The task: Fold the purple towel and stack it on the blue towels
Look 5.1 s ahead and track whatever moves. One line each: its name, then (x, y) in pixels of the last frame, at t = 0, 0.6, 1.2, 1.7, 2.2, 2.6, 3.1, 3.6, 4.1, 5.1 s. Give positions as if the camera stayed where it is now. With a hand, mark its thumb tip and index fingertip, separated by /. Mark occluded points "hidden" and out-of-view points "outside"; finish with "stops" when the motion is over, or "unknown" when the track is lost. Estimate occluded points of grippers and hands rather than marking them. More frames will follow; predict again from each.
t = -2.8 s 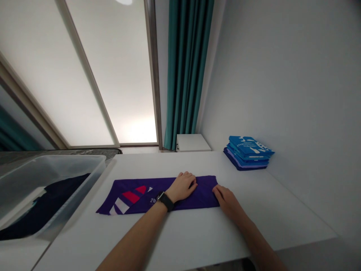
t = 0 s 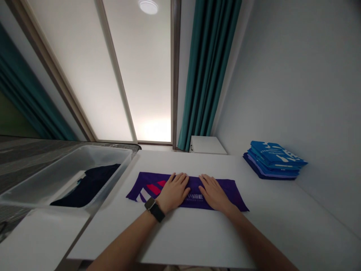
left hand: (190, 187)/(190, 178) (159, 183)/(156, 186) (152, 181)/(156, 180) (191, 201)/(195, 187) (157, 189)/(160, 177) (158, 186)/(160, 174) (185, 192)/(186, 180) (154, 185)/(155, 174) (150, 182)/(151, 172) (155, 193)/(159, 180)
right hand: (200, 186)/(198, 177) (200, 187)/(198, 178) (200, 186)/(198, 177) (200, 186)/(198, 177) (199, 187)/(198, 177) (201, 184)/(200, 173) (191, 193)/(191, 180) (214, 188)/(216, 177) (218, 187)/(222, 177) (208, 187)/(210, 175)

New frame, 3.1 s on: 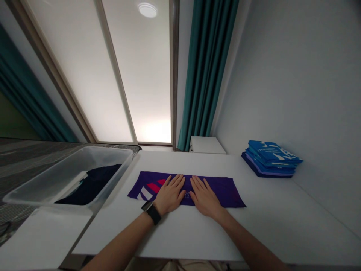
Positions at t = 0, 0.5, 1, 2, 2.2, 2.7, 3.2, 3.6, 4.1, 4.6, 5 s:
purple towel: (186, 190) (186, 190) (186, 190) (186, 189) (188, 188) (186, 187) (183, 190) (188, 195) (191, 196) (193, 194) (194, 193)
left hand: (185, 191)/(186, 179) (154, 185)/(155, 173) (151, 182)/(151, 172) (155, 191)/(160, 179) (153, 198)/(156, 184) (163, 196)/(172, 184) (164, 201)/(174, 187) (177, 211)/(183, 194) (180, 205)/(186, 188) (188, 224)/(193, 200) (185, 233)/(196, 209)
right hand: (190, 192)/(190, 179) (213, 187)/(214, 176) (216, 185)/(220, 176) (207, 185)/(209, 175) (207, 181)/(206, 171) (203, 176)/(209, 168) (197, 168)/(204, 162) (194, 161)/(197, 156) (186, 178)/(191, 168) (189, 185)/(189, 171) (200, 233)/(192, 210)

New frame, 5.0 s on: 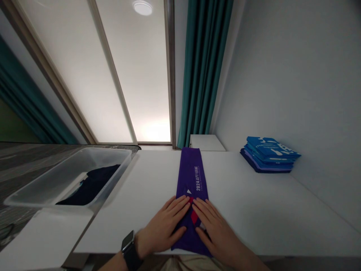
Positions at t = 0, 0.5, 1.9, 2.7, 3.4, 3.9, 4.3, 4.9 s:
purple towel: (192, 190) (192, 195) (193, 177) (195, 188) (195, 187) (194, 188) (195, 191) (195, 192)
left hand: (184, 229)/(194, 206) (183, 247)/(198, 235) (184, 169)/(185, 169) (183, 179)/(185, 180) (177, 176)/(178, 178) (183, 210)/(183, 201) (182, 210)/(185, 207) (179, 208)/(184, 203)
right hand: (198, 229)/(191, 207) (203, 258)/(196, 241) (196, 173)/(194, 168) (199, 182)/(195, 177) (211, 177)/(208, 174) (215, 205)/(212, 195) (213, 210)/(208, 201) (216, 207)/(209, 198)

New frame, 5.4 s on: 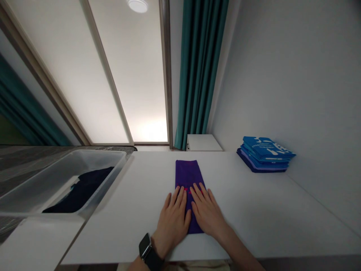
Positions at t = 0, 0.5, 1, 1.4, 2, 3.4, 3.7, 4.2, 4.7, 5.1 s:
purple towel: (191, 196) (191, 196) (191, 196) (193, 202) (192, 191) (188, 189) stops
left hand: (187, 211)/(188, 192) (186, 236)/(194, 223) (189, 227)/(190, 227) (170, 206)/(186, 195) (179, 206)/(177, 207) (185, 191)/(183, 177) (184, 191)/(182, 178) (156, 166)/(160, 160) (168, 171)/(173, 165) (183, 184)/(182, 170)
right hand: (193, 203)/(190, 188) (203, 219)/(196, 213) (197, 225)/(195, 223) (200, 233)/(193, 229) (193, 177)/(192, 178) (189, 188)/(186, 175) (192, 183)/(193, 172) (217, 164)/(211, 159) (204, 170)/(197, 164) (207, 169)/(203, 162)

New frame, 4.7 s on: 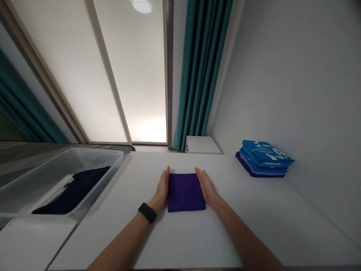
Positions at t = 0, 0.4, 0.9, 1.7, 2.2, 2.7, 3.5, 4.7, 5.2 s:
purple towel: (186, 192) (186, 192) (186, 192) (184, 188) (182, 186) (178, 185) (192, 189) (200, 194) (196, 195)
left hand: (165, 173)/(170, 166) (180, 187)/(180, 173) (179, 193)/(179, 179) (193, 204)/(195, 188) (172, 185)/(177, 175) (183, 204)/(191, 193) (177, 197)/(174, 202) (176, 188)/(182, 179) (173, 184)/(178, 179)
right hand: (202, 173)/(195, 166) (205, 172)/(201, 164) (187, 189)/(186, 176) (193, 183)/(190, 175) (198, 179)/(193, 179) (197, 188)/(193, 189) (201, 179)/(198, 178) (187, 205)/(184, 187) (193, 210)/(185, 192)

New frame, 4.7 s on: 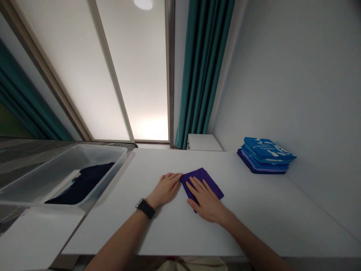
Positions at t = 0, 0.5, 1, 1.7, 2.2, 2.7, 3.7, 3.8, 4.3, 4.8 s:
left hand: (178, 183)/(184, 174) (175, 179)/(180, 175) (184, 192)/(188, 194) (187, 172)/(185, 178) (184, 173)/(184, 175) (187, 214)/(192, 209) (183, 197)/(189, 189) (187, 192)/(190, 177) (202, 202)/(198, 180) (205, 199)/(204, 178)
right hand: (188, 198)/(186, 181) (195, 203)/(187, 186) (216, 176)/(212, 174) (188, 209)/(187, 187) (193, 204)/(186, 191) (201, 204)/(188, 192) (204, 204)/(190, 194) (202, 207)/(191, 194) (207, 188)/(201, 176) (216, 183)/(210, 177)

